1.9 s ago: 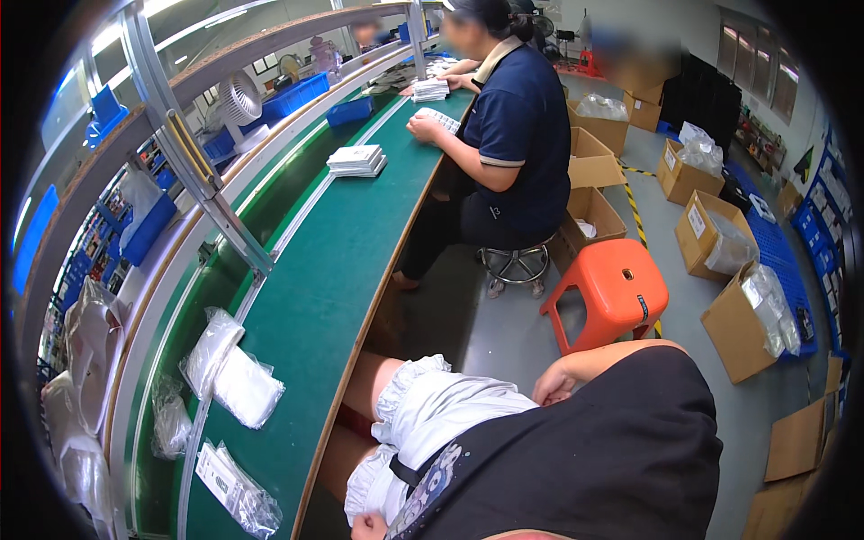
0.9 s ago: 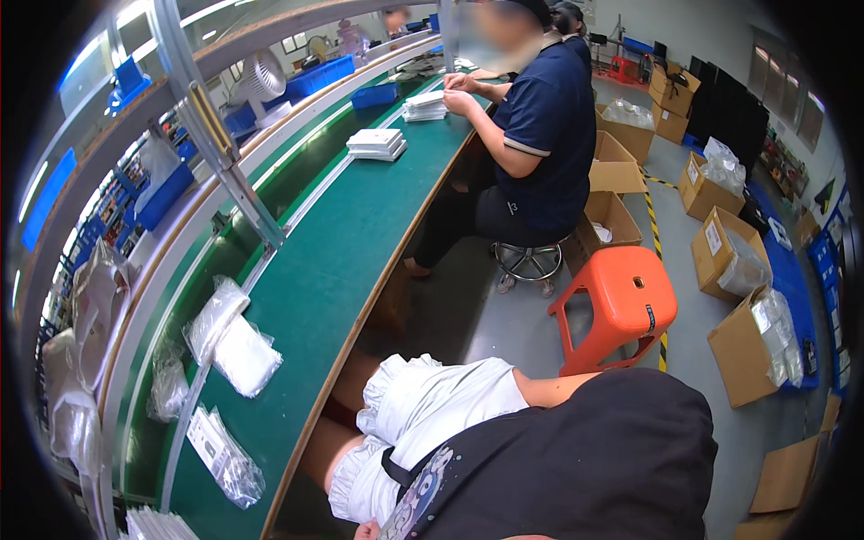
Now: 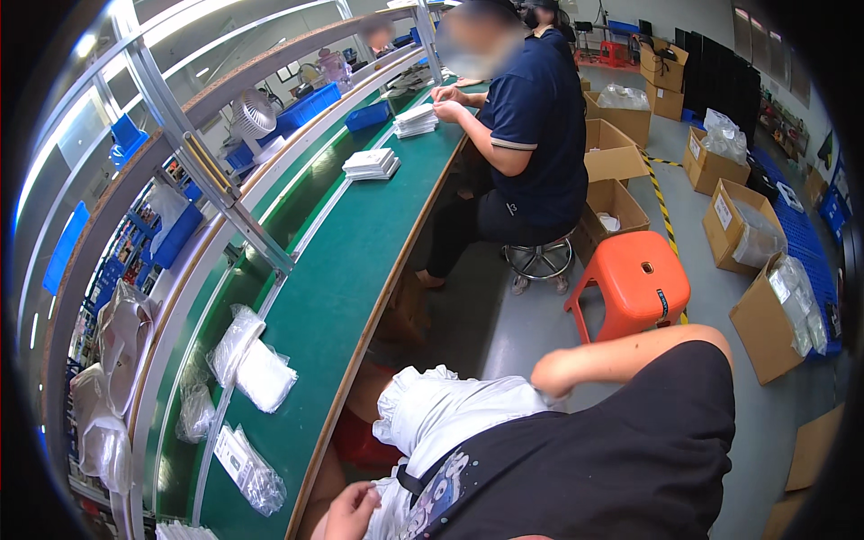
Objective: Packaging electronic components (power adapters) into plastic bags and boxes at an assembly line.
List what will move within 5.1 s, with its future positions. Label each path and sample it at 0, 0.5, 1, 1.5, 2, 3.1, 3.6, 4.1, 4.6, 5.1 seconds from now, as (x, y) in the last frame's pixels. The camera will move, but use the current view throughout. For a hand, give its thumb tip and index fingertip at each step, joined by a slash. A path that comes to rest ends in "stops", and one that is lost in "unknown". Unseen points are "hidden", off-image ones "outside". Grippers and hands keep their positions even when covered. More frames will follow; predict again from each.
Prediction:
white earbud case: (555, 396) (353, 410) (344, 377) (348, 383) (339, 385) (342, 406) (356, 415) (334, 399) (292, 378) (298, 389)
left hand: (373, 494)/(375, 490) (334, 406)/(344, 383) (327, 374)/(335, 361) (335, 376)/(347, 379) (306, 386)/(341, 378) (318, 396)/(343, 386) (354, 402)/(355, 399) (338, 396)/(329, 382) (286, 374)/(288, 363) (288, 373)/(293, 368)
right hand: (552, 389)/(542, 382) (353, 407)/(324, 382) (356, 396)/(328, 356) (353, 402)/(336, 361) (356, 399)/(328, 372) (362, 422)/(324, 380) (375, 432)/(338, 395) (353, 417)/(320, 378) (324, 378)/(294, 327) (328, 366)/(311, 328)

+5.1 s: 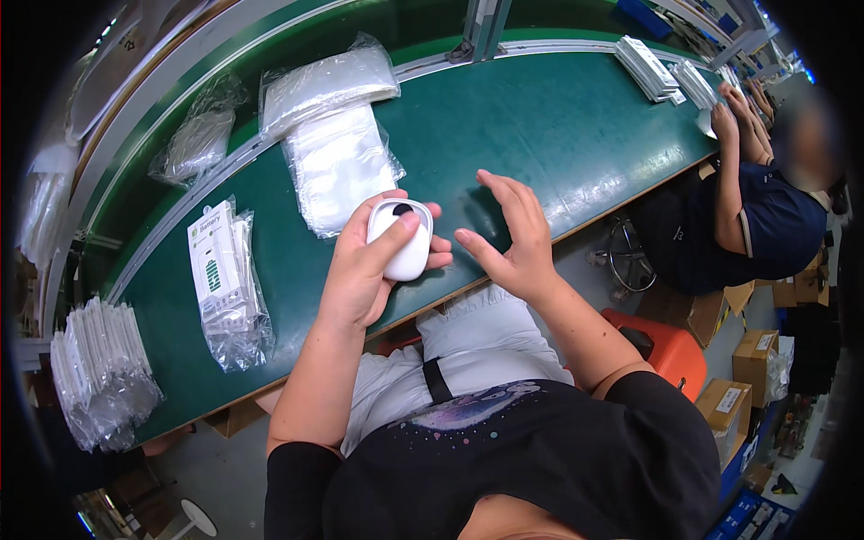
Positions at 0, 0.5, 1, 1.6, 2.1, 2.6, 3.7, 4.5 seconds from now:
white earbud case: (400, 240) (413, 290) (420, 244) (354, 279) (347, 271) (362, 290) (408, 300) (401, 299)
left hand: (411, 213)/(409, 196) (432, 283)/(421, 237) (390, 232)/(409, 216) (307, 240)/(363, 231) (321, 234)/(375, 250) (329, 270)/(388, 284) (376, 245)/(414, 256) (367, 240)/(416, 250)
right hand: (462, 237)/(488, 173) (435, 315)/(411, 256) (420, 283)/(457, 225) unknown

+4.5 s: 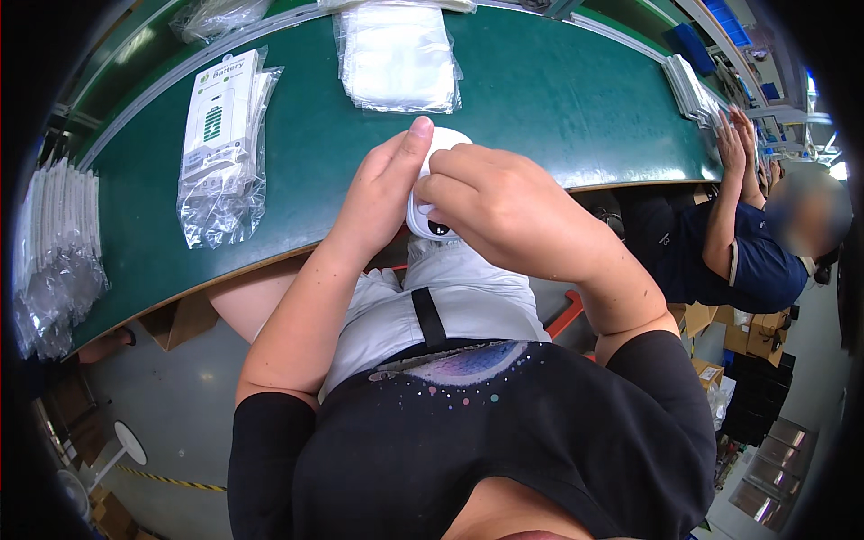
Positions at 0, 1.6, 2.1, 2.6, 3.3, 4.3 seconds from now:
white earbud case: (435, 189) (410, 165) (497, 217) (534, 345) (529, 370) hidden
left hand: (417, 117)/(455, 149) (387, 133)/(418, 126) (466, 173)/(484, 155) (542, 315)/(532, 312) (527, 354)/(522, 340) (539, 368)/(541, 364)
right hand: (442, 217)/(428, 196) (751, 527)/(745, 534) (493, 277)/(519, 200) (526, 349)/(530, 348) (533, 372)/(516, 354) (513, 315)/(506, 311)

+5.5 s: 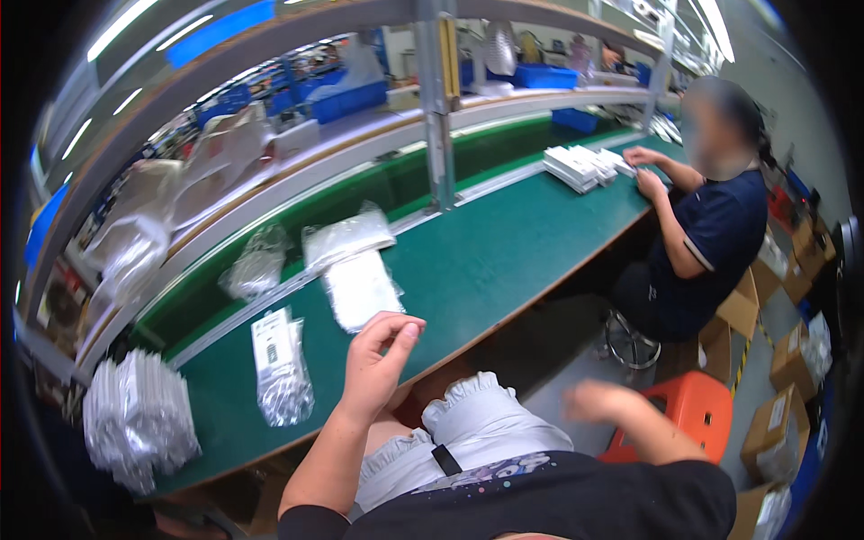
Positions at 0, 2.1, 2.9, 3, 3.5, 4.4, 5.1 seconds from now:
stack of white battery boxes: (575, 167) hidden (561, 205) (559, 205) (521, 223) (508, 218) (508, 218)
white battery box: hidden hidden hidden hidden hidden (455, 245) (445, 289)
left hand: (412, 329)/(420, 327) (444, 356)/(445, 340) (455, 337)/(452, 330) (457, 336)/(454, 328) (361, 327)/(364, 314) (354, 317)/(351, 303) (357, 321)/(356, 315)
right hand: (568, 417)/(567, 406) (610, 212)/(606, 211) (578, 188)/(570, 192) (579, 187)/(571, 191) (553, 187)/(561, 189) (459, 238)/(448, 240) (447, 272)/(416, 295)

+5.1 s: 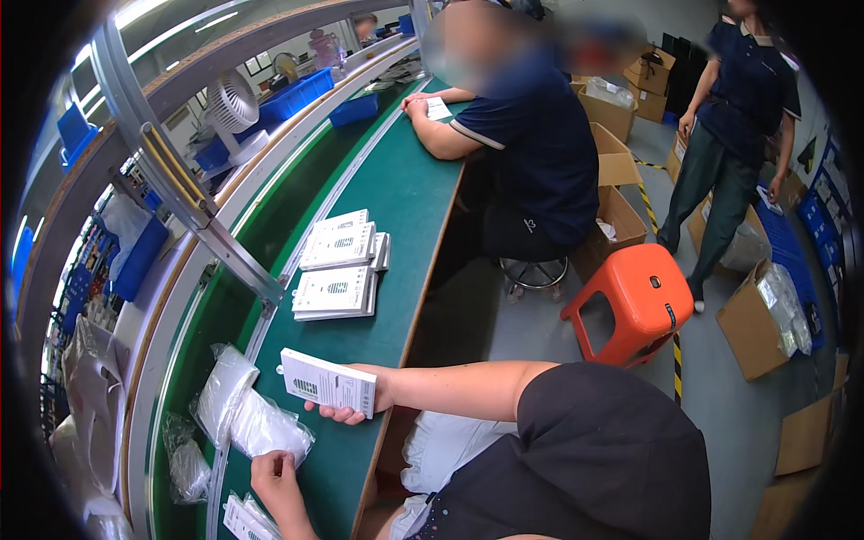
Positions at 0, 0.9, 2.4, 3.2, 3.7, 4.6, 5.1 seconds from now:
white battery box: (328, 383) (318, 453) (287, 405) (364, 473) (408, 478) (278, 534) (253, 531)
clear plastic bag: hidden (272, 442) (302, 421) (363, 486) (409, 494) outside outside
left hand: (287, 461)/(282, 456) (278, 465)/(275, 462) (318, 433)/(327, 411) (335, 493)/(364, 450) (338, 484)/(355, 442) outside/(257, 530) (266, 531)/outside
right hand: (317, 368)/(310, 407) (305, 444)/(290, 441) (309, 366)/(293, 368) (345, 423)/(323, 392) (404, 429)/(406, 444) (355, 419)/(376, 427) (335, 428)/(357, 435)

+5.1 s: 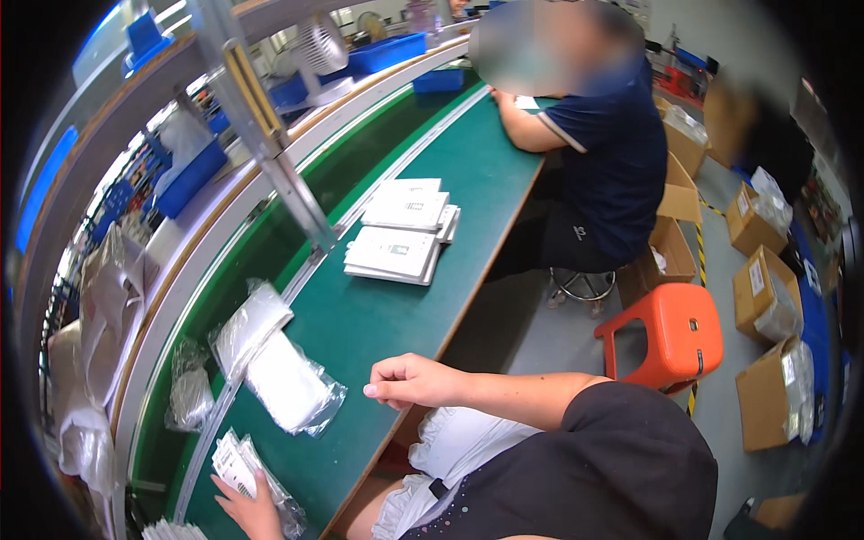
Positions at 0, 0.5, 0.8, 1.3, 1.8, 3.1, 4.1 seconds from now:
white battery box: (243, 471) (249, 466) (249, 466) (266, 460) (243, 479) stops
clear plastic bag: (259, 486) (269, 482) (267, 482) (286, 476) (254, 492) stops
white battery box: (391, 251) (391, 251) (391, 251) (391, 251) (383, 249) (378, 397) (359, 434)
clear plastic bag: hidden hidden hidden hidden hidden (286, 384) (299, 395)
left hand: (257, 474)/(209, 475) (259, 461)/(212, 456) (260, 451)/(211, 456) (253, 437)/(228, 435) (251, 433)/(221, 426) (317, 420)/(314, 417) (325, 451)/(320, 437)
right hand: (367, 390)/(386, 402) (358, 362)/(371, 369) (363, 292)/(370, 305) (367, 279)/(379, 293) (394, 258)/(398, 248) (357, 374)/(346, 392) (348, 428)/(350, 412)

